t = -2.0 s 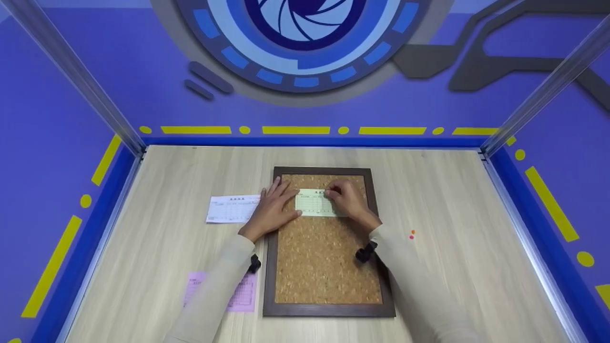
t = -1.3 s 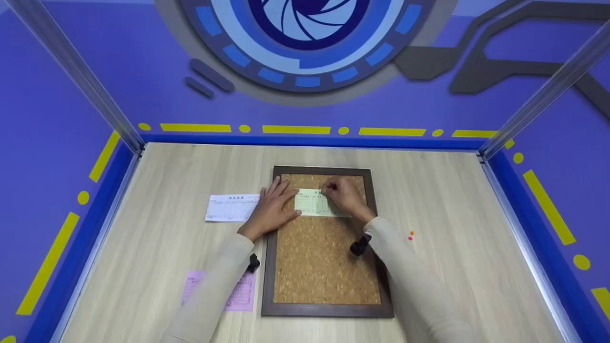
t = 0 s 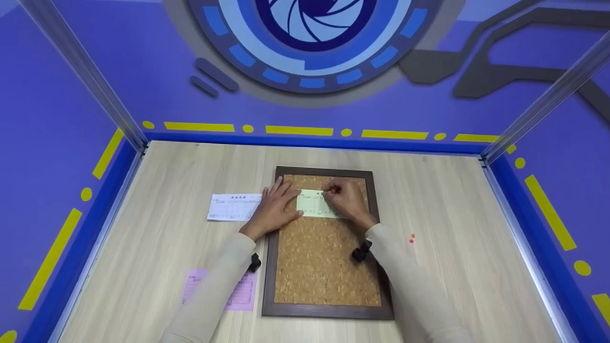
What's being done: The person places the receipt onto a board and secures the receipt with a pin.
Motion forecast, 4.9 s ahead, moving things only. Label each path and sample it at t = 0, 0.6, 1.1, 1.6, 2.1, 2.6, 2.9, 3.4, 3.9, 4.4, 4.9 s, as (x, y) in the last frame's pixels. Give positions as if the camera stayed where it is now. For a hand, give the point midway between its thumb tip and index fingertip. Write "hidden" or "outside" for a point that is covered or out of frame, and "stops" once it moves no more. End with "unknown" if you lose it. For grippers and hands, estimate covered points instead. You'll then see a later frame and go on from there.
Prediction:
right hand: (329, 195) (328, 196) (331, 195) (344, 202) (357, 205) (368, 213) (374, 214) stops

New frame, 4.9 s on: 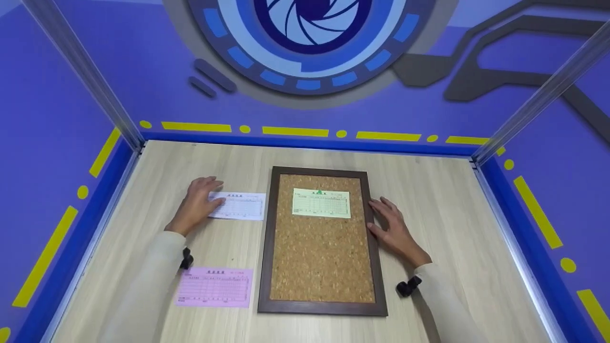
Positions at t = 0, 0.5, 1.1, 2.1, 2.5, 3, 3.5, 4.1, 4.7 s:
white receipt: (237, 206) (233, 205) (233, 200) (232, 192) (230, 191) (223, 188) (231, 184) (247, 189) (260, 195)
left hand: (226, 195) (215, 198) (213, 202) (210, 190) (209, 187) (202, 186) (209, 182) (223, 187) (236, 192)

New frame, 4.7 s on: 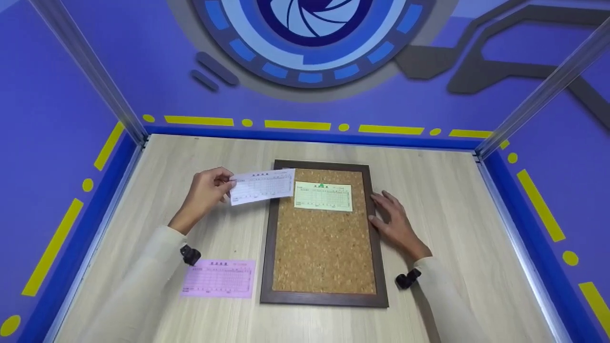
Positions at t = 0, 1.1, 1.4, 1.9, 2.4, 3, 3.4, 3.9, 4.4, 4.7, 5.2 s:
white receipt: (262, 186) (293, 203) (299, 204) (308, 207) (313, 209) (315, 214) (317, 215) (320, 218) (322, 221) stops
left hand: (239, 185) (272, 200) (278, 201) (286, 203) (290, 205) (291, 208) (293, 209) (296, 210) (298, 212) stops
right hand: (374, 209) (372, 209) (366, 210) (349, 216) (344, 218) (346, 224) (350, 225) (353, 228) (355, 233) stops

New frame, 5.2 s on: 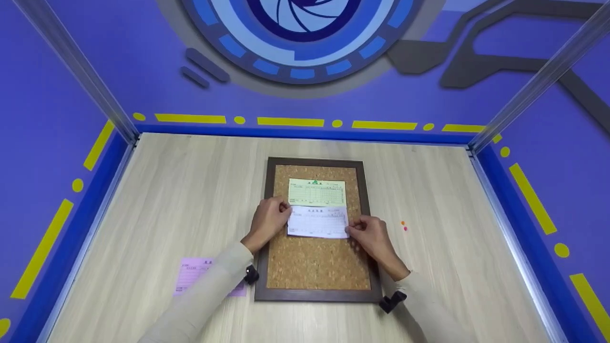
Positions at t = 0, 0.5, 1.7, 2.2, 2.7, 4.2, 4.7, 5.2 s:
right hand: (350, 232) (351, 232) (351, 231) (351, 231) (351, 231) (371, 222) stops

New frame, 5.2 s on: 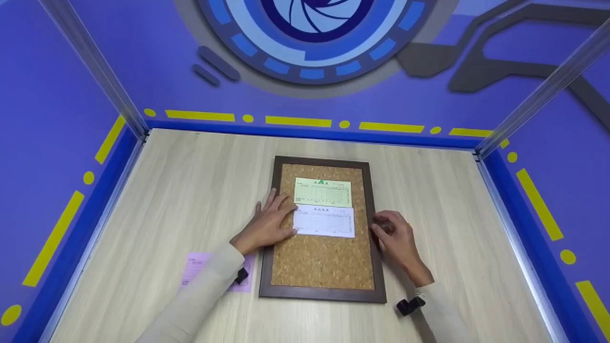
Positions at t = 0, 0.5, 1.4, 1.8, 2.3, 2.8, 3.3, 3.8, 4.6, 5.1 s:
right hand: (376, 224) (383, 224) (399, 224) (405, 226) (409, 229) stops

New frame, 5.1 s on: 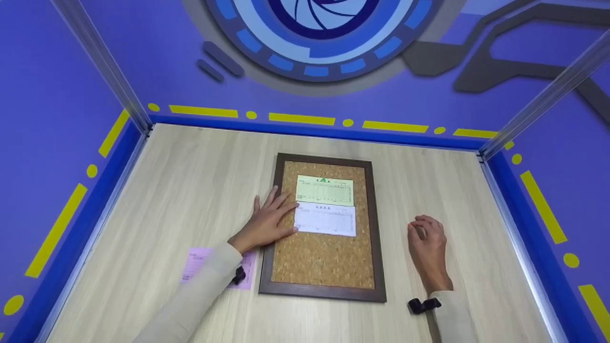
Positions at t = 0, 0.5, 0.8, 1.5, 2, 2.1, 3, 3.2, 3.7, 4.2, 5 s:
orange push pin: (410, 224) (406, 222) (402, 221) (391, 211) (384, 209) (382, 208) (365, 207) (363, 206) (356, 205) (349, 204) (337, 205)
right hand: (413, 230) (410, 227) (406, 225) (395, 217) (386, 214) (385, 214) (369, 213) (366, 212) (361, 210) (351, 210) (341, 211)

